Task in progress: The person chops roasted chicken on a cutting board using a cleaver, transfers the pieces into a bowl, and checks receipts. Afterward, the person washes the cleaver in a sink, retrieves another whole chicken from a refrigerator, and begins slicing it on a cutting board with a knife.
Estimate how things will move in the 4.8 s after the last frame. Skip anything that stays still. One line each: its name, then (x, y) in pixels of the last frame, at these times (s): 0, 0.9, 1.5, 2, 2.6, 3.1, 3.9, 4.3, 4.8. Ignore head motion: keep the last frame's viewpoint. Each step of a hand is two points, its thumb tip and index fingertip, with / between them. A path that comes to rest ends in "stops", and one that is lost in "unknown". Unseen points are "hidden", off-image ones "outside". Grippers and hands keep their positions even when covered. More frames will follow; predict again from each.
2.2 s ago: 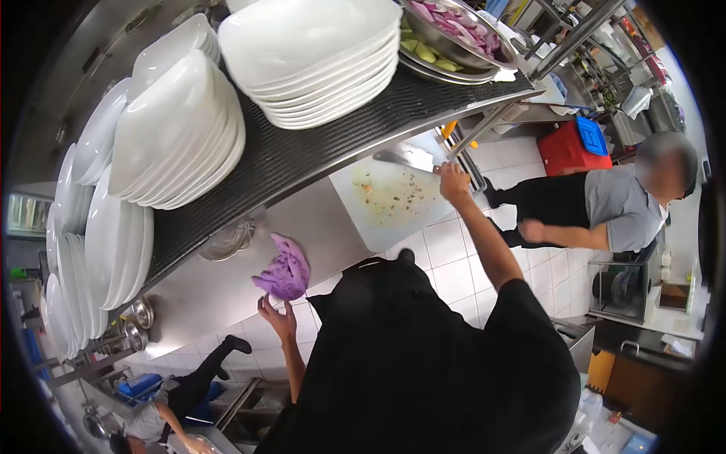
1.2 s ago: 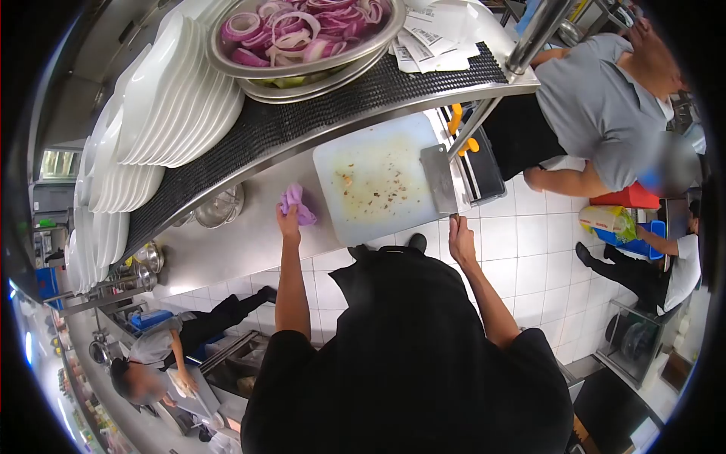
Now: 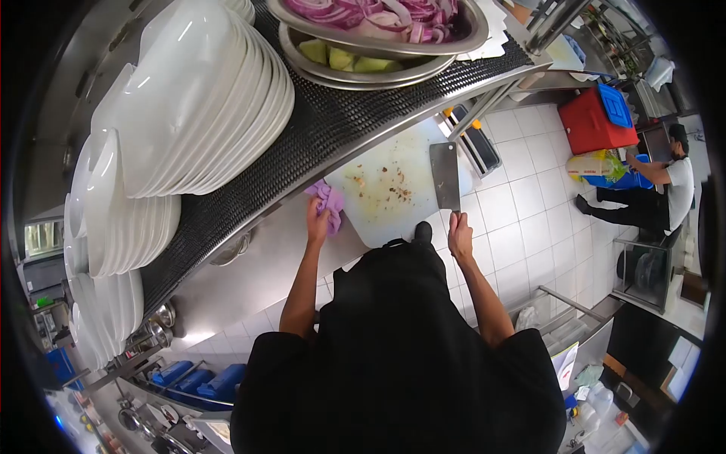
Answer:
steel cleaver with wooden handle: (447, 182) (433, 168) (406, 165) (396, 175) (417, 195) (388, 185) (385, 194) (387, 197) (388, 199)
purple cleaning cloth: (328, 203) (311, 219) (312, 218) (317, 219) (324, 213) (331, 203) stops
left hand: (327, 211)/(324, 200) (315, 236)/(307, 227) (320, 236)/(310, 221) (326, 223)/(305, 213) (328, 219)/(320, 203) (332, 211)/(330, 197) stops
right hand: (453, 215)/(457, 219) (446, 193)/(449, 183) (425, 176)/(420, 158) (418, 184)/(412, 166) (429, 219)/(436, 202) (402, 203)/(407, 183) (402, 218)/(400, 198) (400, 220)/(401, 200) (400, 225)/(403, 205)

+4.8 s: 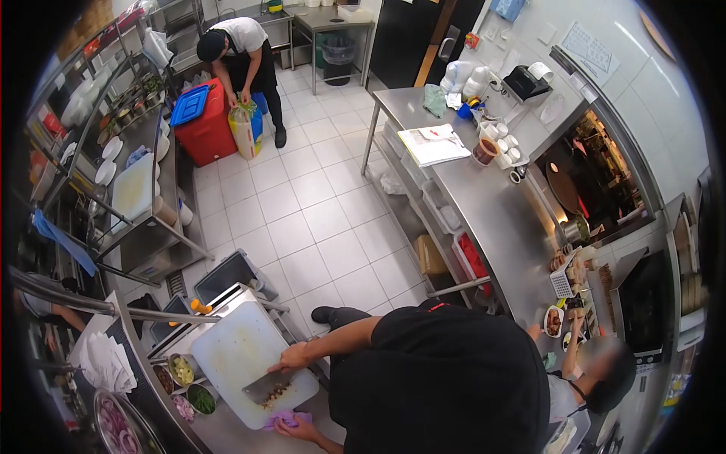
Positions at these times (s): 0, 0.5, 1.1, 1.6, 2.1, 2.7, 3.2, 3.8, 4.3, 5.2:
purple cleaning cloth: (287, 420) (288, 421) (309, 432) hidden hidden hidden hidden hidden hidden hidden
white printed receipt: hidden hidden (539, 71) (539, 71) (539, 71) (539, 71) (524, 74) (520, 110) (508, 107) (565, 85)
white printed receipt: hidden hidden hidden hidden hidden hidden (544, 71) (518, 88) (501, 95) (482, 112)
white printed receipt: hidden hidden hidden hidden hidden hidden (531, 64) (510, 82) (484, 74) (474, 91)
left hand: (294, 417)/(279, 419) (294, 417)/(277, 419) (294, 411)/(281, 413) (306, 351)/(292, 350) (343, 244)/(332, 243) (354, 183)/(351, 191) (477, 74)/(485, 87) (504, 71)/(513, 78) (496, 83)/(496, 87) (483, 101)/(483, 104)
right hand: (287, 374)/(270, 371) (286, 373)/(270, 371) (263, 374)/(253, 372) (303, 347)/(299, 346) (408, 148)/(398, 147) (541, 75)/(542, 79) (526, 75)/(527, 73) (523, 114)/(521, 111) (509, 113)/(508, 111) (568, 89)/(568, 93)

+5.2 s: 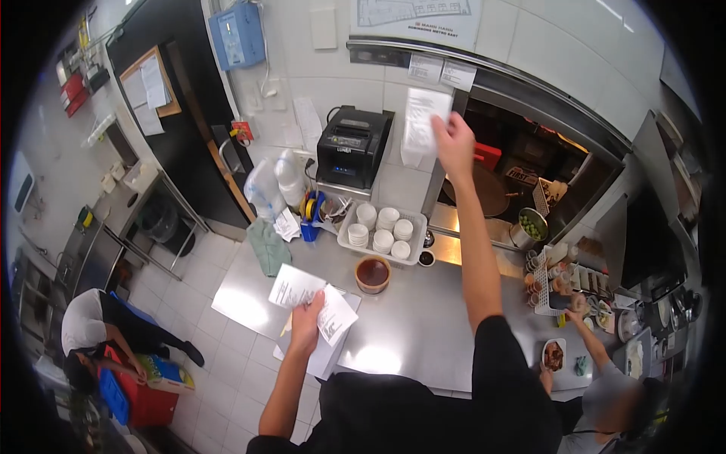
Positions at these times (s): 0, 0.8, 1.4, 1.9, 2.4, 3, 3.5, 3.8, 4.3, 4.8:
white printed receipt: (425, 120) (380, 63) hidden hidden hidden hidden hidden hidden hidden hidden
white printed receipt: (334, 314) (306, 335) (216, 329) outside hidden hidden hidden hidden hidden hidden
white printed receipt: (295, 288) (266, 323) (250, 380) hidden hidden hidden hidden outside hidden hidden
left hand: (320, 295)/(324, 290) (284, 320)/(287, 316) (240, 373)/(244, 369) outside/(153, 452) unknown
right hand: (434, 120)/(436, 123) (364, 162)/(359, 161) (216, 320)/(220, 323) outside unknown

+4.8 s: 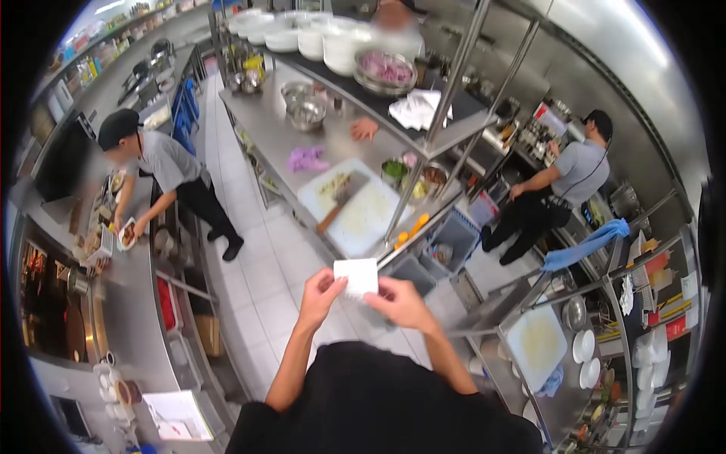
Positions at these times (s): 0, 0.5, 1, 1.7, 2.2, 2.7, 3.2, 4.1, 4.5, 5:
steel cleaver with wooden handle: (346, 193) (346, 193) (346, 193) (346, 193) (348, 189) (365, 205) (366, 222) (352, 187) (342, 195) (325, 197)
white printed receipt: (355, 278) outside (425, 4) (456, 10) hidden hidden hidden hidden hidden hidden
left hand: (344, 280)/(343, 282) (248, 285)/(255, 279) (266, 216)/(273, 215) (292, 167)/(297, 165) (301, 171)/(305, 160) (312, 170)/(319, 159) (303, 167)/(312, 159) (327, 171)/(333, 167) (325, 173)/(330, 168) (320, 179)/(328, 175)
right hand: (369, 297)/(366, 290) outside outside/(399, 3) (340, 123)/(337, 123) (326, 213)/(339, 215) (349, 222)/(351, 232) (345, 237)/(344, 247) (353, 202)/(361, 211) (347, 209)/(356, 217) (311, 214)/(313, 224)

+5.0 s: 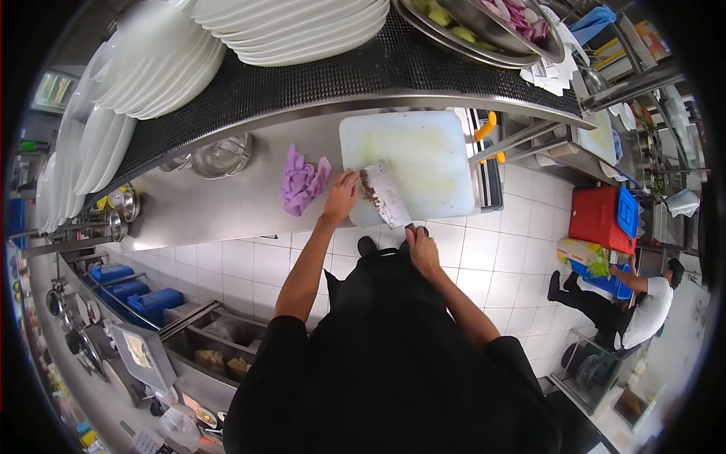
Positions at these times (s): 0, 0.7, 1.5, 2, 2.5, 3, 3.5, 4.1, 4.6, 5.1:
steel cleaver with wooden handle: (388, 199) (374, 199) (508, 231) (485, 191) (508, 222) (547, 289) (546, 337) (572, 383) (604, 409) (642, 374)
purple cleaning cloth: (303, 180) (303, 180) (309, 176) (338, 182) (338, 182) hidden hidden hidden hidden hidden
left hand: (354, 188)/(357, 174) (360, 194)/(360, 185) (310, 196)/(299, 178) (313, 228)/(296, 213) (420, 243)/(426, 235) (579, 262)/(581, 261) (606, 316)/(604, 317) (620, 343)/(619, 343) (632, 342)/(636, 338) (635, 338)/(636, 332)
right hand: (408, 231)/(416, 233) (390, 235)/(398, 241) (511, 273)/(502, 283) (484, 211)/(489, 204) (512, 237)/(512, 230) (538, 306)/(538, 306) (539, 345)/(535, 346) (568, 386)/(562, 388) (602, 408)/(600, 408) (635, 380)/(634, 379)

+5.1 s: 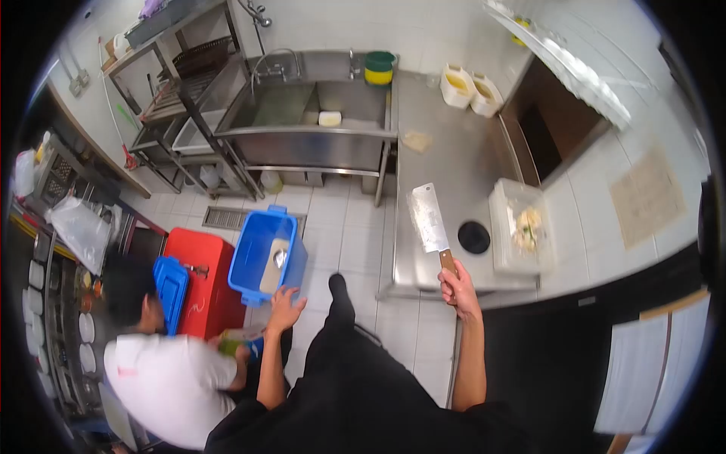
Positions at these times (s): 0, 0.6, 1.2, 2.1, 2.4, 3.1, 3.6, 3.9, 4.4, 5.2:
steel cleaver with wooden handle: (431, 224) (382, 101) (373, 81) (354, 88) (354, 97) (348, 87) (350, 85) (349, 93) (342, 84) (349, 95)
green scouring sponge: hidden hidden (378, 70) (378, 70) (378, 70) (378, 47) (354, 82) (362, 69) (345, 81) (378, 41)
left hand: (304, 304)/(296, 292) (323, 121)/(322, 116) (357, 73)/(358, 71) (354, 92)/(360, 97) (356, 99)/(358, 100) (345, 93)/(341, 95) (348, 90)/(347, 93) (328, 95)/(330, 94) (325, 83)/(332, 81) (331, 97)/(333, 98)
right hand: (444, 275)/(444, 262) (395, 117)/(392, 118) (381, 84)/(381, 90) (352, 93)/(352, 96) (364, 71)/(361, 73) (378, 45)/(379, 50) (355, 82)/(357, 82) (358, 71)/(359, 71) (345, 82)/(345, 81) (377, 41)/(383, 41)

